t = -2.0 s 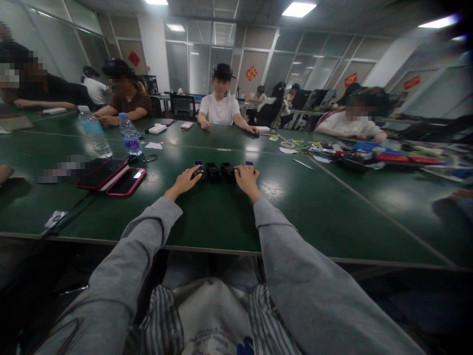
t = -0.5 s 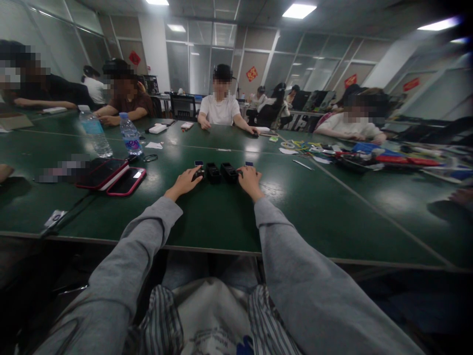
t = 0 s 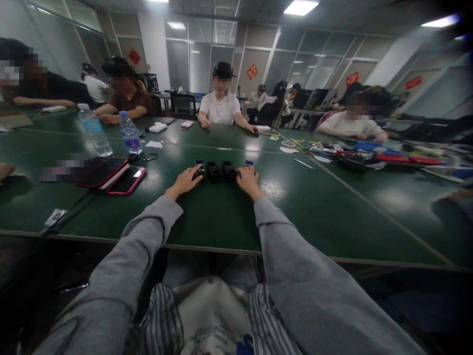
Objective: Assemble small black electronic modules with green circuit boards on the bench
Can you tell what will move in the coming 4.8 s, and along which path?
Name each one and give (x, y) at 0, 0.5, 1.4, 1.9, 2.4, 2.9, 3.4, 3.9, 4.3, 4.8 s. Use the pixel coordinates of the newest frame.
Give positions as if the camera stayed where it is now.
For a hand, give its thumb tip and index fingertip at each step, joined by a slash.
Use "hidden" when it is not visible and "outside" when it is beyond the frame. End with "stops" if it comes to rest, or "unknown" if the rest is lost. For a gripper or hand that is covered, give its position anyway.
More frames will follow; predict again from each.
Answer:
green circuit board with small screen: (250, 165) (250, 165) (250, 165) (250, 165) (250, 165) (249, 166) (243, 168) (243, 168) (242, 168) (301, 200)
right hand: (239, 175)/(236, 172) (239, 175)/(236, 172) (238, 177)/(235, 173) (238, 177)/(235, 173) (240, 172)/(236, 170) (243, 173)/(243, 167) (240, 168)/(238, 163) (240, 170)/(238, 166) (244, 175)/(239, 168) (312, 211)/(301, 201)

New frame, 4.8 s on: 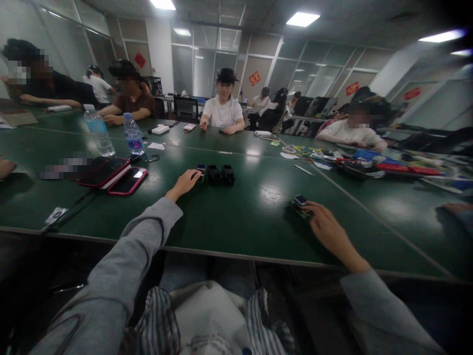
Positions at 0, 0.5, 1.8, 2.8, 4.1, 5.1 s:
green circuit board with small screen: (301, 206) (367, 218) stops
right hand: (311, 218)/(301, 207) (339, 193)/(328, 188) (236, 179)/(236, 175) (238, 181)/(237, 177) (232, 189)/(235, 178) (232, 189)/(234, 178)

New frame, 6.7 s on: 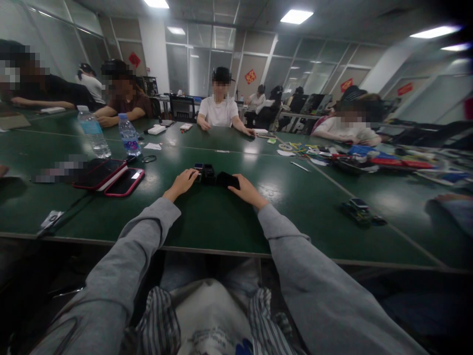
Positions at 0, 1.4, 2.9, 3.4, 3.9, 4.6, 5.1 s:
green circuit board with small screen: (360, 211) (360, 211) (360, 211) (331, 202) (302, 193) (225, 187) (225, 187)
black plastic module casing: (227, 180) (228, 181) (378, 204) (343, 195) (312, 186) (244, 172) (230, 176)
right hand: (229, 187)/(232, 176) (230, 187)/(232, 176) (370, 208)/(391, 204) unknown

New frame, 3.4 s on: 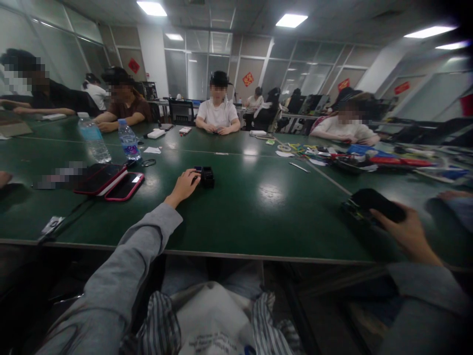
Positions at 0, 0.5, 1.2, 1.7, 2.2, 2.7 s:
green circuit board with small screen: (329, 202) (300, 193) (223, 189) stops
black plastic module casing: (342, 194) (310, 187) (242, 174) (228, 178) (228, 182) (225, 178)

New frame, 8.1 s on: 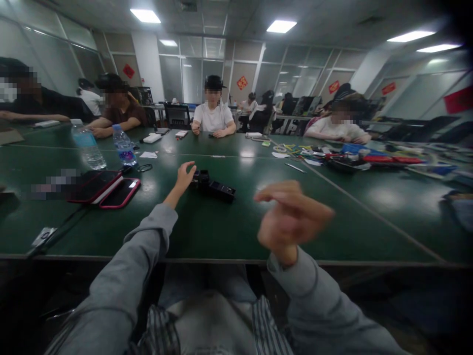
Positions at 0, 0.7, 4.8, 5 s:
black plastic module casing: (222, 191) (221, 188) (218, 174) (218, 174)

